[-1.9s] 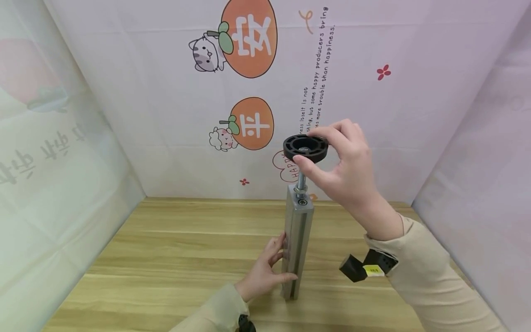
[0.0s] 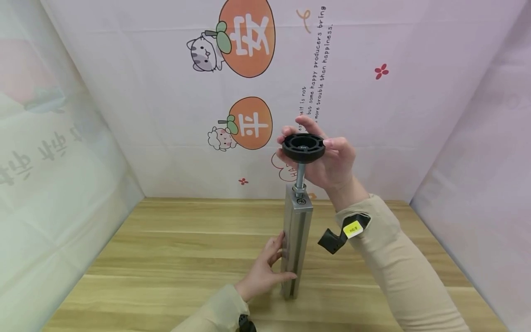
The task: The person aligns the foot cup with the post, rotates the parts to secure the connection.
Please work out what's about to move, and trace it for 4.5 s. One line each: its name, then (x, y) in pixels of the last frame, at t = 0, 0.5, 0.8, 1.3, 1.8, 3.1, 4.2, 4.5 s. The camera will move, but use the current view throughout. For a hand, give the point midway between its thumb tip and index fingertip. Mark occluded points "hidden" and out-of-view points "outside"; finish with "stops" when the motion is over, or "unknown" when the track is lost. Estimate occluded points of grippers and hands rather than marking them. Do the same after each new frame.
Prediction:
right hand: (317, 135) (315, 139) (307, 143) (302, 151) (305, 148) (309, 133) (319, 136) (316, 141)

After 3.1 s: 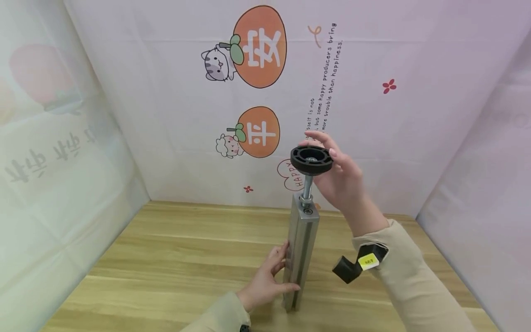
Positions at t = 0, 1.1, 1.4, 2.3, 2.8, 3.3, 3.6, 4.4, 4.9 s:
right hand: (319, 143) (330, 146) (326, 151) (317, 161) (310, 160) (310, 156) (309, 157) (314, 153) (313, 153)

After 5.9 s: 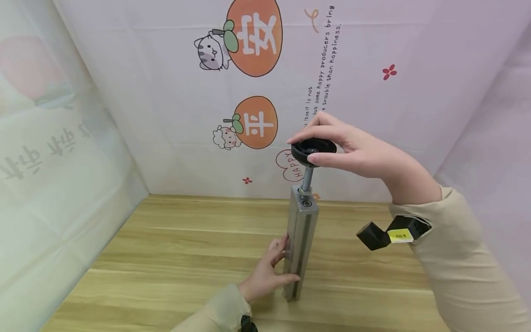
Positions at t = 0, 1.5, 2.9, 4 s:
right hand: (304, 150) (315, 136) (326, 140) (321, 150)

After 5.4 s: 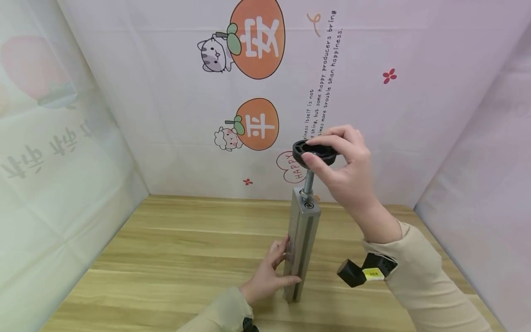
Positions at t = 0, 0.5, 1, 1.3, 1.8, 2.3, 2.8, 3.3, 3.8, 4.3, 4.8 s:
right hand: (313, 147) (324, 139) (321, 140) (323, 142) (323, 143) (323, 144) (320, 150) (314, 153) (311, 156) (313, 153) (325, 138)

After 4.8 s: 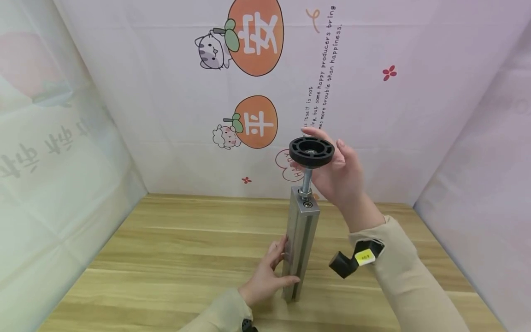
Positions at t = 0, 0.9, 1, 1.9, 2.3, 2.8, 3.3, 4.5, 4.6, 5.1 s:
right hand: (324, 135) (327, 140) (325, 141) (327, 140) (327, 145) (321, 149) (317, 153) (308, 153) (308, 154) (329, 151)

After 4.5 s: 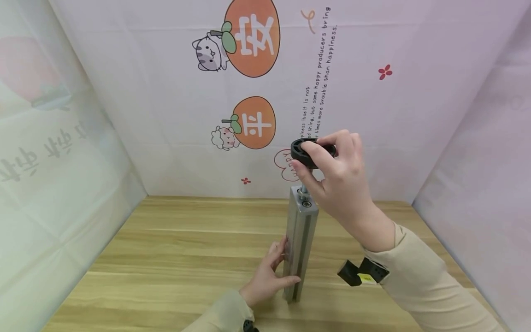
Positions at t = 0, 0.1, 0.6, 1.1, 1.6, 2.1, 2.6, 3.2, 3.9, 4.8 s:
right hand: (303, 153) (303, 153) (323, 150) (320, 135) (325, 139) (323, 137) (323, 137) (323, 140) (313, 153) (312, 153)

